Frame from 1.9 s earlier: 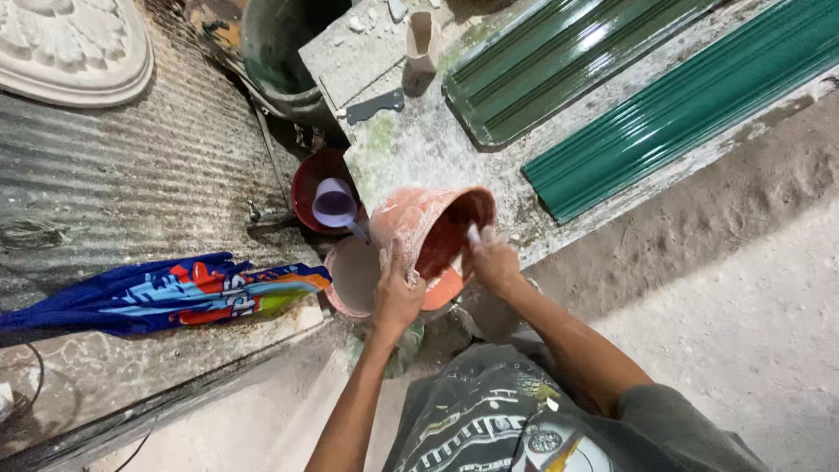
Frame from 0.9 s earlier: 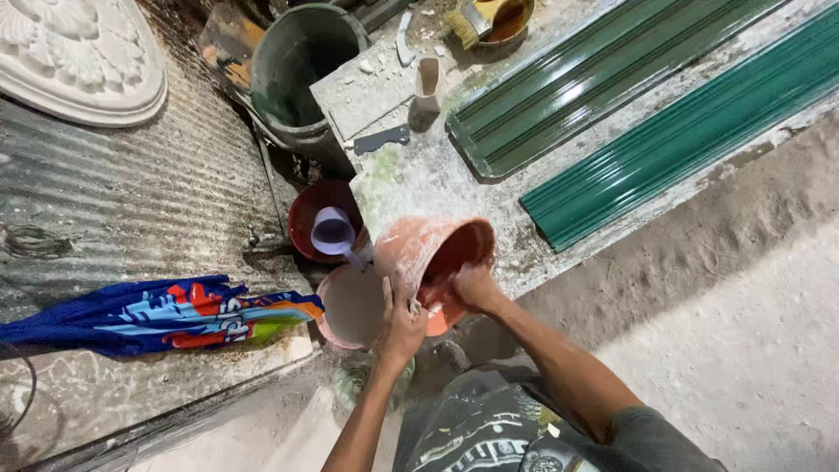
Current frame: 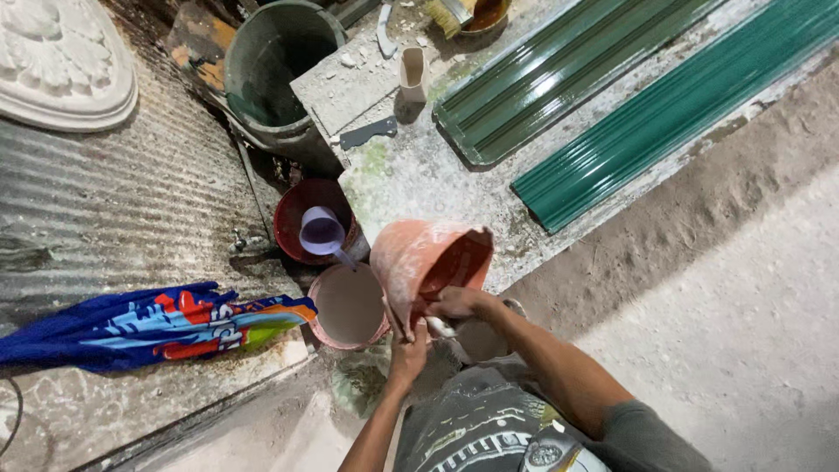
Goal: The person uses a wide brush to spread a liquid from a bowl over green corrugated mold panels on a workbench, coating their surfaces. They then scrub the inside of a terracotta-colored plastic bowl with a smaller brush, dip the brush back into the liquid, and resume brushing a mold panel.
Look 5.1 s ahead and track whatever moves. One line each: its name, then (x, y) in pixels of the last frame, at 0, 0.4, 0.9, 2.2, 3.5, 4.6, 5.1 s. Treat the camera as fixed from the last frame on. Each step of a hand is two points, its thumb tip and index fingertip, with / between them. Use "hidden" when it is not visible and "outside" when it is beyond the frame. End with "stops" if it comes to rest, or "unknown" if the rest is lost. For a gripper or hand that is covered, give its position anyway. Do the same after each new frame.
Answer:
terracotta plastic bucket: (430, 270) (432, 269) (430, 264) (441, 266) (434, 251) (419, 270) (419, 273)
small black brush with plaster-caked handle: (437, 321) (443, 304) hidden hidden (444, 313) (467, 299) (438, 343)
left hand: (422, 320)/(384, 300) (421, 312)/(383, 290) (420, 306)/(389, 281) (453, 285)/(418, 259) (422, 294)/(383, 280) (406, 312)/(403, 310) (404, 316)/(403, 322)
right hand: (430, 315)/(431, 309) (449, 309)/(443, 298) (482, 267)/(486, 256) (434, 321)/(445, 313) (448, 319)/(441, 300) (464, 320)/(471, 313) (450, 339)/(440, 334)

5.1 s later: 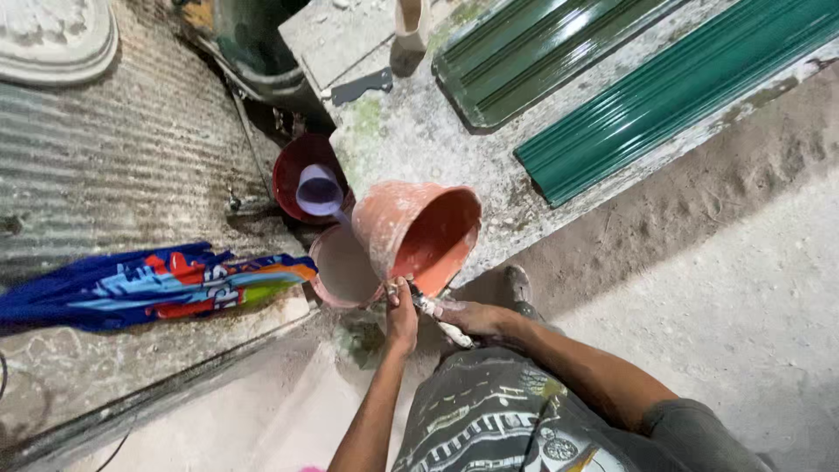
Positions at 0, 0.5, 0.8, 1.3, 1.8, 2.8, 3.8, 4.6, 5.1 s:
small black brush with plaster-caked handle: (431, 309) (462, 261) (465, 259) (433, 248) (412, 284) (461, 248) (455, 272) (456, 252) (442, 289)
left hand: (398, 281)/(399, 285) (400, 287)/(389, 288) (400, 285)/(398, 291) (402, 273)/(377, 267) (404, 282)/(411, 299) (396, 288)/(401, 283) (420, 272)/(407, 264) (405, 280)/(410, 275) (402, 285)/(399, 283)
right hand: (444, 307)/(435, 300) (466, 288)/(473, 283) (444, 307)/(448, 310) (423, 255)/(421, 243) (398, 267)/(405, 263) (466, 283)/(473, 275) (460, 280)/(454, 263) (461, 281)/(459, 270) (457, 292)/(446, 273)

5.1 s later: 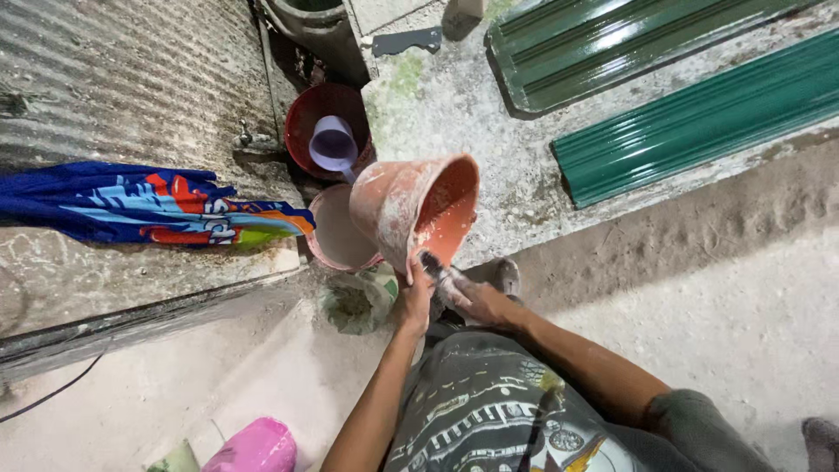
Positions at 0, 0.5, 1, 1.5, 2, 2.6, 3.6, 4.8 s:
terracotta plastic bucket: (414, 212) (409, 220) (414, 195) (376, 211) (381, 208) (371, 205) (380, 202) (431, 213)
small black brush with plaster-caked handle: (443, 277) (481, 235) (473, 250) (461, 221) (520, 194) (479, 226) (491, 174) (494, 216)
left hand: (404, 265)/(398, 261) (430, 272)/(404, 271) (396, 255)/(399, 251) (394, 267)/(406, 258) (387, 267)/(398, 260) (383, 260)/(394, 250) (379, 262)/(390, 254) (411, 262)/(378, 228)
right hand: (458, 282)/(450, 261) (485, 271)/(483, 255) (481, 273)/(482, 258) (465, 260)/(463, 239) (502, 218)/(507, 208) (476, 257)/(484, 237) (489, 202)/(502, 203) (492, 230)/(493, 213)

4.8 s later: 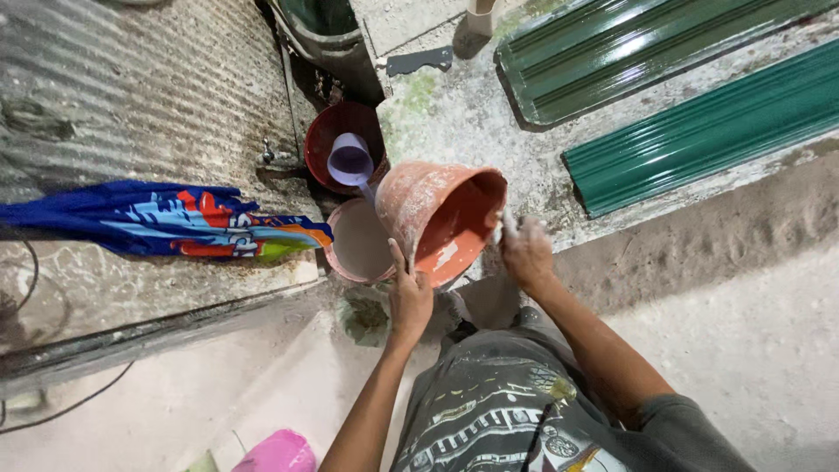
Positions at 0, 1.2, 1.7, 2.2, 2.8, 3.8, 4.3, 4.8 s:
terracotta plastic bucket: (439, 220) (428, 231) (425, 239) (431, 232) (428, 234) (426, 235) (451, 217) (444, 220)
small black brush with plaster-caked handle: (506, 223) (464, 271) (468, 270) (473, 271) (465, 252) (464, 236) (501, 249) (481, 275)
left hand: (419, 272)/(385, 237) (416, 289)/(379, 265) (419, 293)/(427, 309) (418, 286)/(396, 276) (411, 278)/(399, 273) (407, 280)/(408, 293) (427, 266)/(414, 256) (423, 273)/(418, 267)
right hand: (505, 238)/(505, 220) (476, 277)/(478, 274) (479, 286)/(477, 284) (483, 286)/(478, 284) (464, 270)/(468, 265) (463, 259)/(465, 243) (500, 280)/(507, 273) (498, 291)/(499, 278)

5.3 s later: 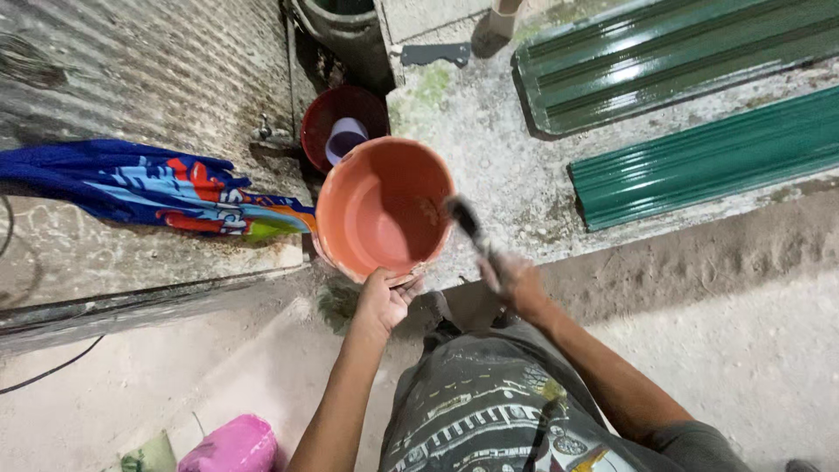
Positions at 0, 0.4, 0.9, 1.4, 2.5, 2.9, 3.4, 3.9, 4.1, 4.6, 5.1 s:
terracotta plastic bucket: (385, 210) (386, 199) (414, 203) (407, 214) (407, 217) (390, 212) (355, 229) (435, 210) (455, 224) (483, 237) (477, 227)
small black brush with plaster-caked handle: (477, 237) (480, 213) (458, 236) (451, 251) (448, 284) (443, 281) (451, 222) (450, 203) (424, 198) (431, 210) (479, 181)
left hand: (393, 271)/(405, 269) (397, 256)/(409, 249) (406, 247)/(390, 241) (410, 263)/(403, 258) (405, 269)/(401, 263) (392, 271)/(406, 267) (379, 279)/(390, 269) (402, 264)/(413, 271) (406, 256)/(407, 257) (423, 254)/(420, 257) (417, 231)/(412, 215)
right hand: (479, 270)/(486, 261) (485, 237)/(493, 226) (471, 256)/(472, 242) (455, 273)/(463, 266) (460, 286)/(463, 281) (467, 285)/(470, 274) (457, 248)/(469, 253) (462, 228)/(464, 210) (450, 218)/(448, 201) (441, 233)/(443, 219) (474, 215)/(486, 208)

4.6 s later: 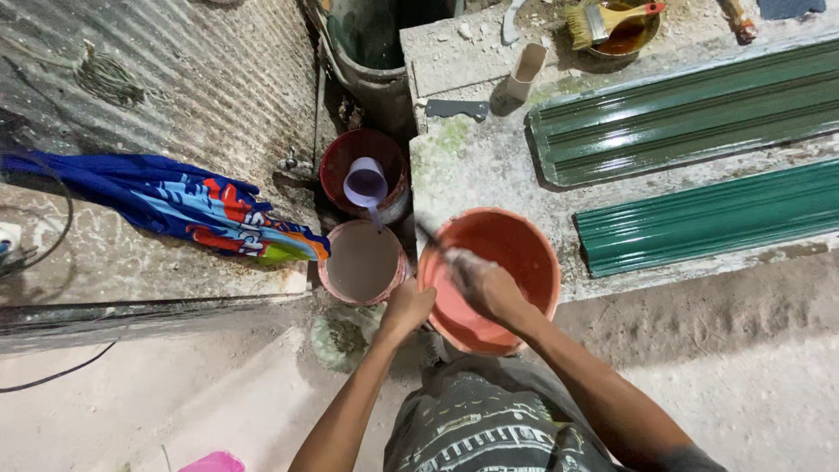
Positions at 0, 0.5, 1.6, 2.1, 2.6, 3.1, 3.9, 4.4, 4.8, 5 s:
terracotta plastic bucket: (488, 279) (482, 269) (304, 297) (203, 354) (296, 287) (438, 261) (441, 254) (444, 261) (448, 257) (441, 254)
small black brush with plaster-caked handle: (443, 249) (488, 227) (406, 263) (301, 321) (429, 247) (568, 285) (492, 208) (506, 221) (529, 247) (553, 264)
left hand: (430, 291)/(426, 293) (426, 268)/(422, 253) (316, 360)/(269, 355) (202, 426)/(179, 427) (304, 346)/(258, 335) (399, 296)/(405, 286) (409, 301)/(418, 301) (403, 298)/(409, 289) (397, 289)/(404, 289) (411, 294)/(413, 295)
right hand: (451, 272)/(453, 258) (483, 257)/(493, 252) (425, 290)/(429, 278) (317, 325)/(322, 318) (430, 272)/(429, 273) (549, 302)/(547, 309) (489, 236)/(500, 226) (498, 230)/(507, 236) (529, 266)/(532, 279) (540, 293)/(535, 303)

